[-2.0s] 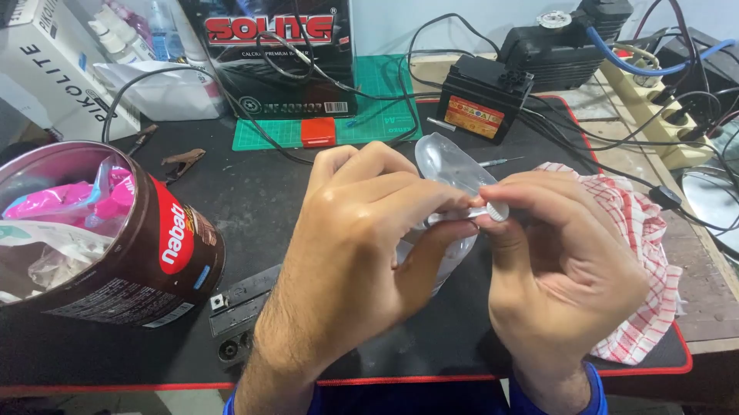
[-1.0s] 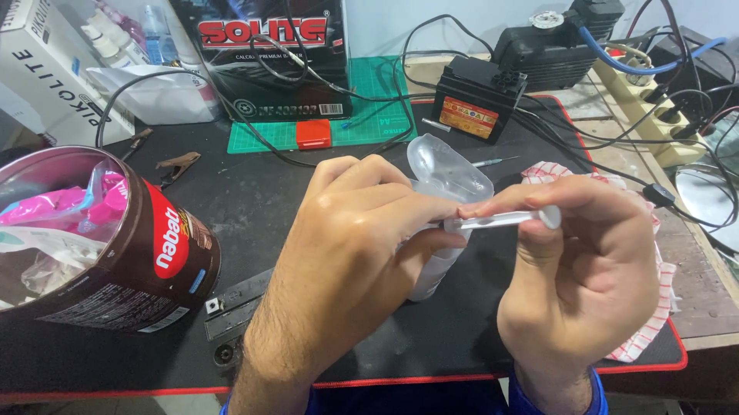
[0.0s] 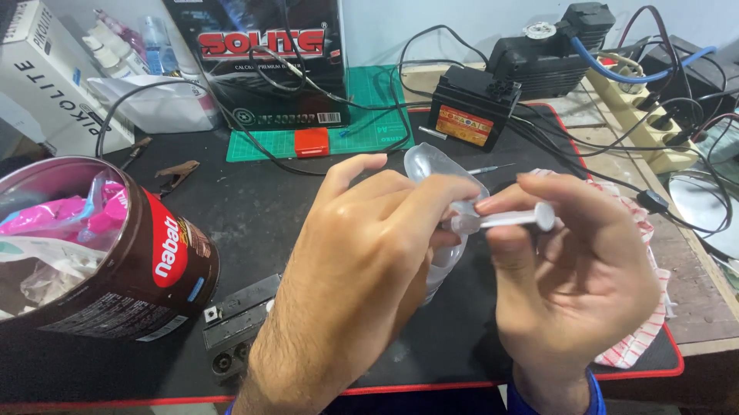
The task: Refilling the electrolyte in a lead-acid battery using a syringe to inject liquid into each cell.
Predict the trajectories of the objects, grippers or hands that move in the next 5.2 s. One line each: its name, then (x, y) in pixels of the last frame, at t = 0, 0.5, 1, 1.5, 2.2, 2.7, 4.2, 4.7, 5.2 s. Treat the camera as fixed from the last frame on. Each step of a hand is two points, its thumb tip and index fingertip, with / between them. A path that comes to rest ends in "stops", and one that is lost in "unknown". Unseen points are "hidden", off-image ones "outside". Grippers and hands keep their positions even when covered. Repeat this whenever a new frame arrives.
small black battery with six open cells: (239, 326) (239, 326) (239, 326) (239, 326) (239, 326) (239, 326) (257, 330) (263, 325) (261, 334)
left hand: (441, 221)/(469, 198) (448, 213)/(444, 234) (446, 234)/(444, 237) (448, 245)/(454, 240) (455, 238)/(448, 247) (451, 237)/(443, 240) (283, 378)/(231, 280) (284, 372)/(240, 303) (279, 377)/(238, 308)
right hand: (500, 223)/(531, 182) (475, 214)/(472, 221) (513, 216)/(508, 232) (516, 215)/(515, 233) (500, 224)/(500, 236) (498, 231)/(499, 235) unknown

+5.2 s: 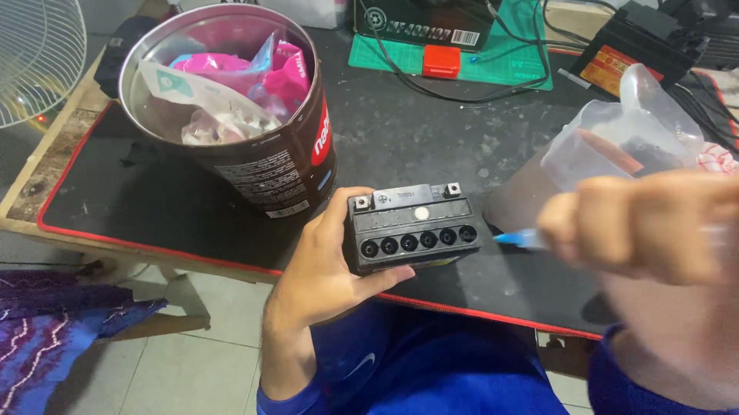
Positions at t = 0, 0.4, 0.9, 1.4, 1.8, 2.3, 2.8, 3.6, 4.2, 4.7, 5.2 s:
large syringe with white plunger and blue needle hub: hidden (561, 218) (546, 213) (509, 220) (516, 220) (572, 212) (571, 213) (548, 217) (577, 213) (590, 215) (558, 219)

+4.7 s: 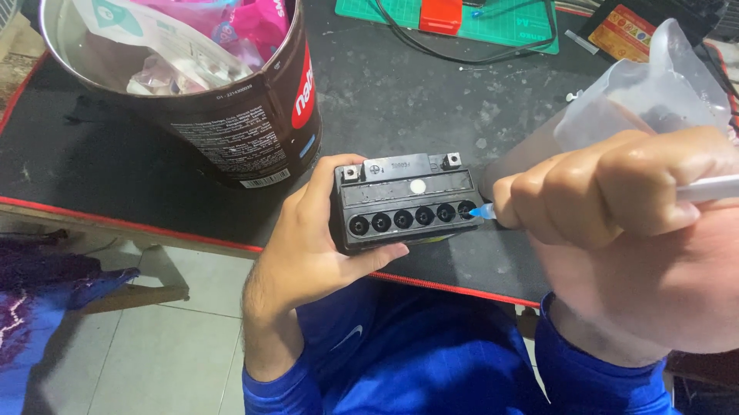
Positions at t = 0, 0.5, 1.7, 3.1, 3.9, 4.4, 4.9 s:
large syringe with white plunger and blue needle hub: (641, 194) (616, 200) (486, 208) (651, 196) (662, 197) (624, 195) (617, 189)

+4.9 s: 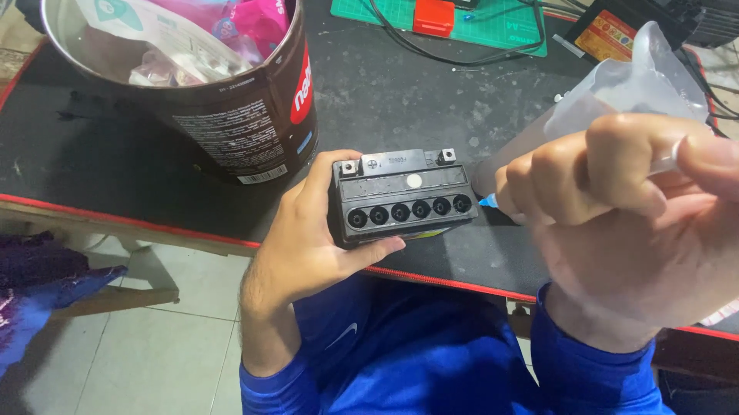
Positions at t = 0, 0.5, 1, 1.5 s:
large syringe with white plunger and blue needle hub: (606, 175) (541, 198) (449, 195) (418, 201)
small black battery with six open cells: (404, 196) (395, 197) (375, 196) (361, 196)
right hand: (690, 141)/(649, 197) (618, 225)/(583, 230) (518, 184)/(492, 227) (471, 189)/(449, 224)

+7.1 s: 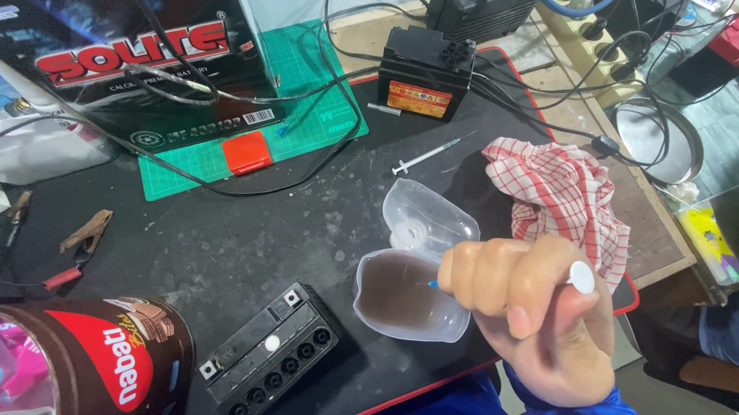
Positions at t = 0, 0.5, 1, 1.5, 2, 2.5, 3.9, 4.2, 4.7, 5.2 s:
large syringe with white plunger and blue needle hub: (508, 280) (515, 284) (510, 281) (518, 288) (500, 317) (485, 314) (474, 317) (474, 323) (478, 322) (461, 323)
right hand: (576, 295)/(520, 325) (579, 302)/(531, 325) (569, 291)/(515, 317) (572, 312)/(544, 322) (587, 331)/(531, 349) (562, 326)/(512, 344) (538, 346)/(495, 360) (557, 354)/(510, 371) (544, 351)/(492, 360) (540, 364)/(507, 367)

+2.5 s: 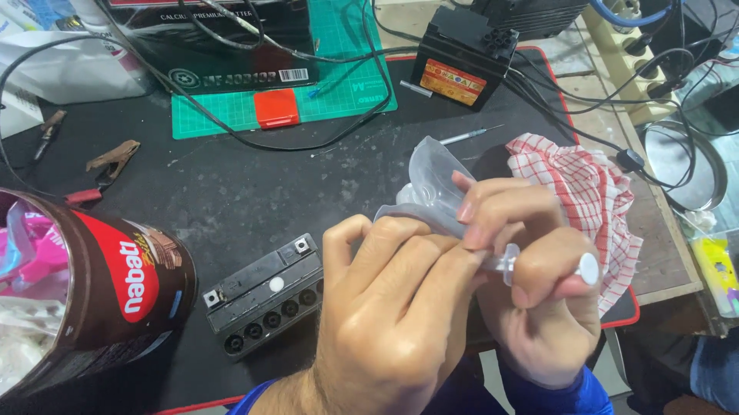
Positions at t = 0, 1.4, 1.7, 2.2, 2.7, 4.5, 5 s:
large syringe with white plunger and blue needle hub: (497, 264) (484, 267) (484, 274) (489, 270) (470, 275) hidden (285, 391)
small black battery with six open cells: (268, 296) (268, 296) (268, 296) (268, 296) (268, 296) (268, 324) (266, 324)
left hand: (484, 247)/(480, 257) (484, 261)/(482, 264) (478, 267)/(476, 267) (484, 271)/(484, 256) (466, 267)/(461, 265) (259, 376)/(203, 307) (259, 376)/(193, 312)
right hand: (575, 275)/(517, 300) (546, 297)/(496, 317) (565, 305)/(511, 327) (552, 299)/(496, 311) (545, 313)/(508, 325) unknown

